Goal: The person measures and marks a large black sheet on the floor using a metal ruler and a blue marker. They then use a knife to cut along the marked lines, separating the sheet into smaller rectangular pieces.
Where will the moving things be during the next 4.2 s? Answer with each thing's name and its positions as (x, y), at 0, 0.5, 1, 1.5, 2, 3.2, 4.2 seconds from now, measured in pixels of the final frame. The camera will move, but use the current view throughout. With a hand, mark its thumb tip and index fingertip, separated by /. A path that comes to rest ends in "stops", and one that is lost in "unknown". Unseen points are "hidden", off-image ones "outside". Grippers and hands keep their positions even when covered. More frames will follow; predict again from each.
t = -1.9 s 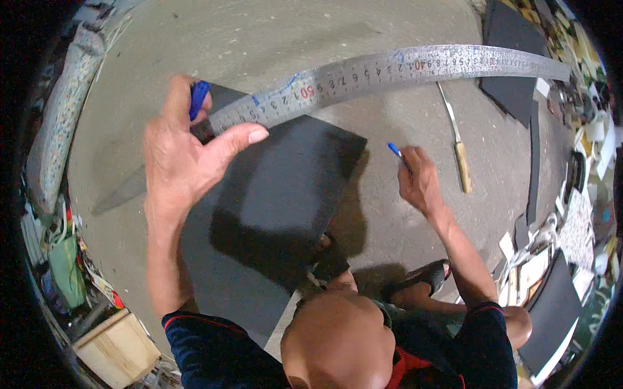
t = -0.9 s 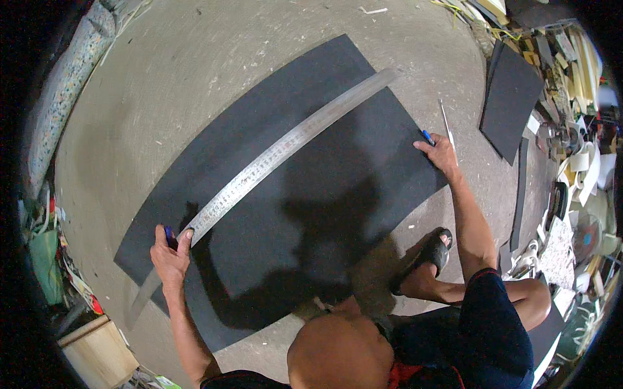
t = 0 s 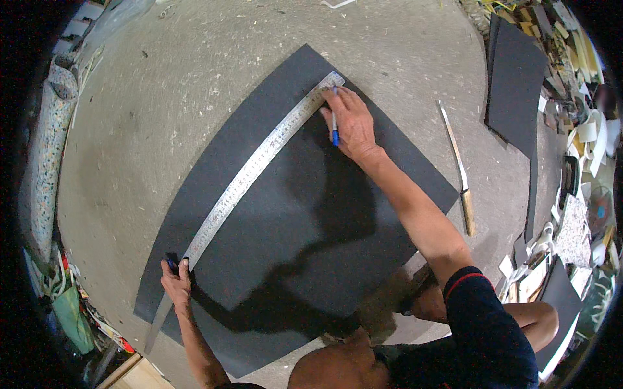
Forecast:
long metal ruler: (231, 196) (231, 189) (223, 199) (218, 209) (220, 208) (216, 213) (197, 236)
blue and silver marker pen: (335, 124) (329, 116) (334, 114) (267, 112) (279, 91) (282, 86) (216, 167)
small blue and black object: (173, 265) (167, 263) (182, 268) (183, 266) (184, 268) (184, 267) (187, 256)
left hand: (182, 258)/(171, 262) (180, 255)/(168, 261) (195, 252)/(171, 260) (195, 252)/(170, 260) (193, 255)/(169, 262) (195, 254)/(171, 262) (203, 242)/(186, 256)
right hand: (322, 110)/(327, 92) (312, 115)/(321, 89) (319, 113)/(324, 87) (273, 95)/(270, 90) (271, 110)/(274, 110) (272, 103)/(270, 103) (211, 182)/(212, 181)

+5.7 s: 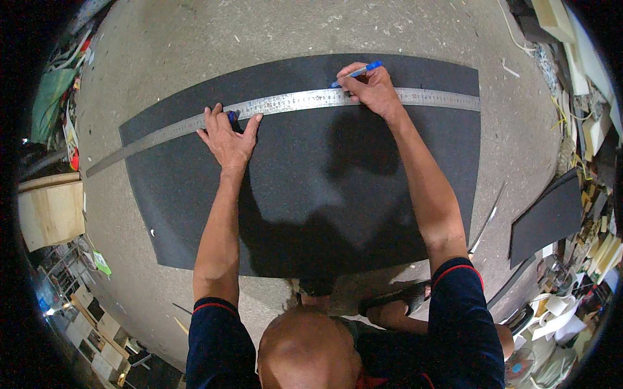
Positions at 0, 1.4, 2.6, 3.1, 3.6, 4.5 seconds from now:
long metal ruler: (265, 105) (265, 105) (267, 107) (277, 102) (277, 117) (287, 176)
blue and silver marker pen: (357, 73) (362, 70) (366, 72) (376, 192) (382, 229) (442, 200)
large black sheet: (304, 163) (304, 163) (304, 163) (304, 163) (309, 152) (354, 160)
small blue and black object: (232, 117) (232, 116) (230, 118) (228, 118) (215, 117) (194, 191)
left hand: (259, 117)/(228, 114) (259, 116)/(226, 112) (257, 117)/(224, 113) (249, 113)/(222, 110) (233, 126)/(209, 125) (216, 202)/(194, 196)
right hand: (338, 80)/(338, 79) (343, 74)/(344, 76) (345, 75)/(346, 77) (373, 196)/(369, 178) (380, 248)/(374, 231) (429, 196)/(450, 187)

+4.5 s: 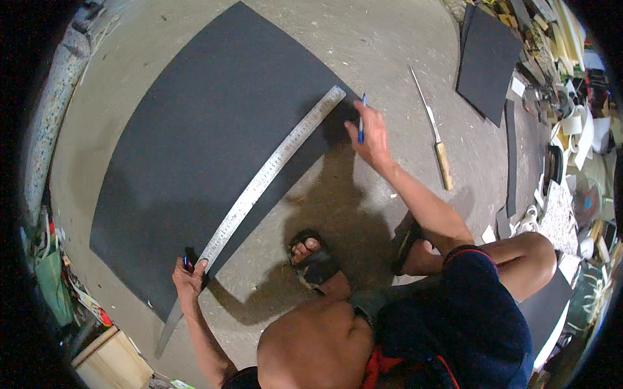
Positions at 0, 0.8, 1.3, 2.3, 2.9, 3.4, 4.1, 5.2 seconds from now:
long metal ruler: (243, 204) (245, 195) (239, 201) (230, 212) (230, 213) (231, 213) (230, 214) (220, 229)
blue and silver marker pen: (361, 121) (360, 94) (364, 92) (326, 89) (302, 102) (302, 102) (303, 101) (253, 158)
small blue and black object: (187, 263) (187, 244) (187, 241) (184, 244) (184, 244) (186, 244) (186, 244) (190, 238)
left hand: (207, 260)/(190, 267) (205, 241)/(189, 249) (206, 241)/(190, 248) (204, 243)/(189, 253) (205, 242)/(188, 252) (206, 243)/(189, 253) (206, 242)/(189, 251) (213, 238)/(193, 246)
right hand: (349, 128)/(357, 106) (351, 97)/(358, 79) (355, 96)/(360, 77) (312, 93)/(307, 92) (292, 119)/(295, 118) (292, 118)/(296, 118) (292, 113)/(295, 114) (247, 173)/(248, 172)

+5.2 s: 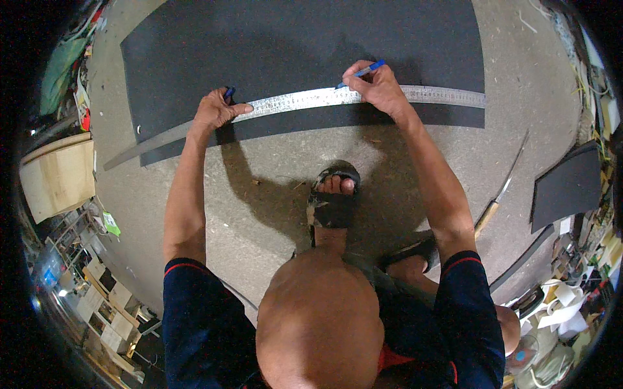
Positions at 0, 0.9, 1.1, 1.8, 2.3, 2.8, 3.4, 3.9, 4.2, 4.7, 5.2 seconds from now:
long metal ruler: (265, 107) (266, 106) (265, 107) (280, 123) (326, 99) (415, 46) (403, 59) (399, 67) (402, 70) (403, 71) (403, 85)
blue and silver marker pen: (361, 74) (362, 71) (362, 71) (390, 99) (483, 209) (455, 197) (424, 150) stops
small blue and black object: (229, 94) (230, 92) (229, 93) (237, 111) (409, 120) (453, 74) outside outside outside outside outside
left hand: (252, 111)/(225, 104) (255, 112)/(228, 102) (254, 112)/(228, 103) (263, 124)/(235, 118) (403, 150)/(391, 115) (429, 103)/(440, 72) (399, 17)/outside (390, 10)/outside (390, 12)/outside (391, 11)/outside (390, 7)/outside
right hand: (344, 81)/(346, 80) (345, 77)/(347, 78) (345, 77)/(347, 77) (371, 103)/(374, 84) (446, 210)/(464, 191) (421, 190)/(440, 179) (394, 146)/(416, 138) (394, 151)/(413, 141) (398, 153)/(417, 140) (399, 151)/(416, 138) (399, 148)/(415, 135)

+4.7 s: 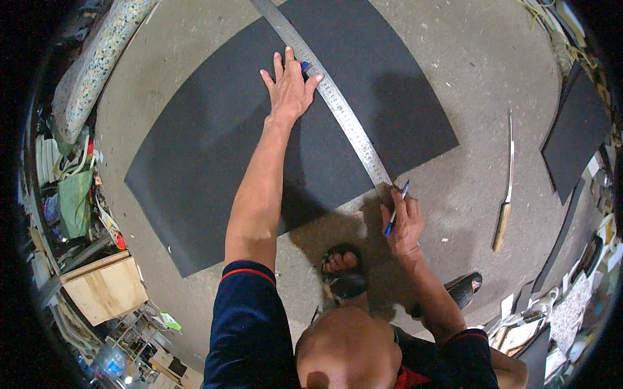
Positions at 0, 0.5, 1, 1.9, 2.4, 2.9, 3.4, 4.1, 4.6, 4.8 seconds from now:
long metal ruler: (355, 133) (371, 151) (374, 155) (360, 137) (357, 136) (377, 152) (367, 162) (345, 132) stops
blue and silver marker pen: (397, 209) (398, 207) (398, 209) (399, 207) (398, 207) (452, 190) (457, 189) stops
long knife with wooden handle: (509, 191) (509, 191) (509, 191) (509, 191) (509, 191) (509, 191) (507, 175) (324, 61) stops
left hand: (319, 77)/(292, 54) (315, 73)/(285, 48) (316, 74)/(285, 49) (317, 77)/(292, 53) (315, 76)/(290, 52) (321, 101)/(293, 56) (329, 102)/(295, 54) (336, 106)/(303, 63) (336, 107)/(301, 57) (336, 106)/(302, 56)
right hand: (387, 206)/(395, 190) (384, 205)/(393, 187) (384, 206)/(394, 188) (386, 207)/(397, 189) (386, 207)/(395, 189) (452, 201)/(458, 180) (491, 206)/(502, 199) (340, 103)/(340, 65) stops

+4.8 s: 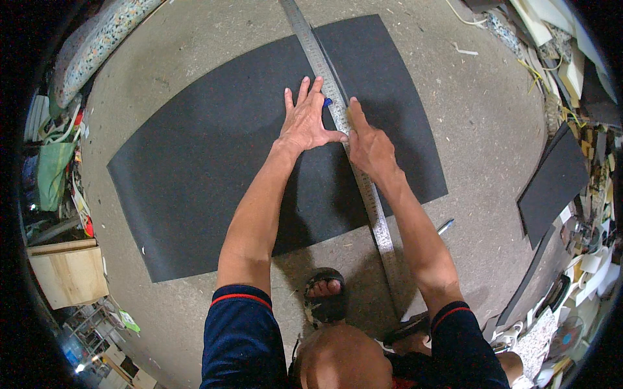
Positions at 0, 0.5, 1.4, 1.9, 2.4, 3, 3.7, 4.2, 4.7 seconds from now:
long metal ruler: (360, 173) (360, 173) (367, 174) (383, 200) (395, 204) (395, 204) (395, 204) (390, 210) (380, 208)
long knife with wooden handle: (346, 97) (346, 100) (362, 147) (397, 275) (480, 248) stops
large black sheet: (277, 146) (277, 146) (277, 146) (277, 146) (277, 146) (277, 146) (277, 146) (277, 146) (248, 163)
narrow black rectangular sheet piece: hidden hidden hidden hidden (385, 126) (488, 126) (546, 209) stops
small blue and black object: (327, 102) (326, 102) (319, 99) (318, 97) (319, 143) (310, 166) (288, 209) (274, 237) (298, 242)
left hand: (343, 141)/(321, 85) (343, 140)/(320, 87) (335, 138)/(316, 82) (337, 133)/(316, 75) (333, 158)/(313, 119) (328, 177)/(314, 146) unknown
right hand: (350, 136)/(357, 101) (354, 136)/(357, 103) (367, 180)/(366, 149) (402, 305)/(403, 287) (458, 271)/(475, 258) (511, 194)/(501, 200) (510, 249)/(509, 253) (369, 266)/(385, 253) (383, 266)/(396, 254)

